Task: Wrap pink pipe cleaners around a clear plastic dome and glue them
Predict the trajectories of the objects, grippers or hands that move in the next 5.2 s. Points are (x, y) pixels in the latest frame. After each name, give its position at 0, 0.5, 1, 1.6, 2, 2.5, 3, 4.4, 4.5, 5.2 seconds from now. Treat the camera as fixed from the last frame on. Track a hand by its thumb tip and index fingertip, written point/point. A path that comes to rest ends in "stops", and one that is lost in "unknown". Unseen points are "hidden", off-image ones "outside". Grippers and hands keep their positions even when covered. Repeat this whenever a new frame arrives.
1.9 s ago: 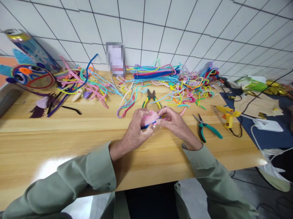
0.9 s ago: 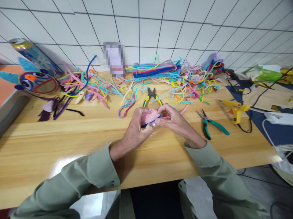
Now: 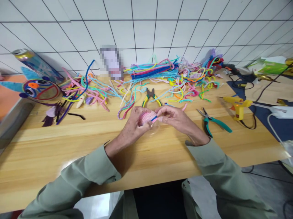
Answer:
clear plastic dome wrapped with pink pipe cleaners: (149, 120) (150, 122) (149, 122) (148, 124) (146, 120) (152, 126) stops
yellow hot glue gun: (238, 104) (238, 104) (238, 104) (238, 104) (238, 104) (238, 104) hidden (179, 124) (179, 124) (182, 124)
left hand: (151, 122)/(150, 114) (151, 125)/(153, 116) (154, 125)/(152, 116) (152, 126)/(152, 117) (144, 114)/(144, 109) (149, 119)/(150, 115) (148, 121)/(150, 113) (149, 117)/(153, 114) stops
right hand: (158, 119)/(158, 117) (159, 121)/(160, 119) (157, 122)/(158, 120) (159, 118)/(158, 117) (175, 119)/(175, 115) (232, 107)/(245, 112) unknown

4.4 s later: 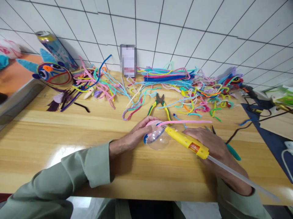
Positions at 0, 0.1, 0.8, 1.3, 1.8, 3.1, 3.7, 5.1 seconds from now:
right hand: (192, 143)/(181, 138) (192, 142)/(181, 139) (193, 143)/(184, 141) (192, 141)/(186, 143) (190, 140)/(187, 141) (191, 141)/(187, 143) stops

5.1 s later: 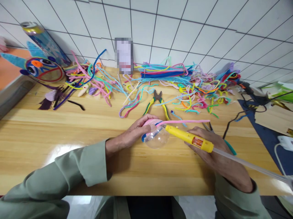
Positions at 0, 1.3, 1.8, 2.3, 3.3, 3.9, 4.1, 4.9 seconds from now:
yellow hot glue gun: (191, 139) (267, 135) (249, 133) (249, 135) stops
left hand: (154, 128)/(159, 121) (158, 138)/(158, 125) (159, 138)/(158, 125) (159, 140)/(159, 127) (157, 142)/(162, 130) (157, 143)/(163, 130) (158, 144)/(162, 130) (158, 142)/(159, 129)
right hand: (189, 140)/(186, 140) (254, 135)/(251, 136) (237, 131)/(240, 133) (208, 154)/(208, 146) (164, 133)/(169, 137) (163, 132)/(169, 134) (162, 132)/(167, 132) (162, 130)/(165, 132)

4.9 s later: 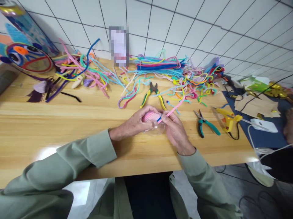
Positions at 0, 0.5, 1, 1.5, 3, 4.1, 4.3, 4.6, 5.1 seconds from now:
left hand: (158, 125)/(158, 115) (158, 119)/(160, 117) (157, 123)/(156, 117) (158, 127)/(159, 117) (158, 121)/(158, 118) (158, 130)/(160, 116) (161, 130)/(166, 117) (162, 131)/(163, 115) (160, 130)/(161, 115)
right hand: (161, 115)/(163, 118) (160, 117)/(164, 120) (160, 116)/(163, 119) (162, 118)/(165, 120) (163, 120)/(164, 123) (164, 120)/(166, 123) (164, 120)/(166, 122) (163, 120)/(165, 122) (167, 119)/(166, 120)

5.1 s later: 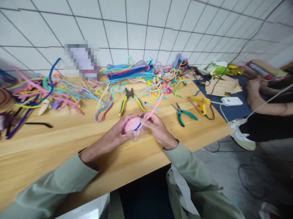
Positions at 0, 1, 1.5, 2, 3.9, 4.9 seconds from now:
clear plastic dome wrapped with pink pipe cleaners: (135, 127) (137, 128) (133, 128) (133, 128) (132, 126) (130, 123)
yellow hot glue gun: (201, 102) (203, 103) (200, 100) (184, 120) (197, 112) (158, 129)
left hand: (138, 132)/(139, 117) (138, 137)/(137, 120) (135, 134)/(134, 119) (135, 133)/(134, 119) (134, 131)/(132, 117) (135, 130)/(134, 114)
right hand: (141, 120)/(144, 121) (199, 102)/(206, 105) (199, 102)/(201, 103) (180, 126)/(182, 123) (188, 117)/(187, 112) (160, 129)/(152, 126)

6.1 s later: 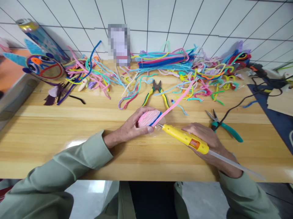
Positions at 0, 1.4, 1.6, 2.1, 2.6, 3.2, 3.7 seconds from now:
yellow hot glue gun: (187, 139) (188, 137) (187, 138) (279, 117) (268, 121) (262, 125) (262, 125)
right hand: (186, 137)/(180, 138) (186, 135)/(183, 138) (184, 136)/(183, 137) (252, 122)/(251, 125) (257, 123)/(258, 128) (162, 121)/(165, 115) (160, 118)/(164, 119)

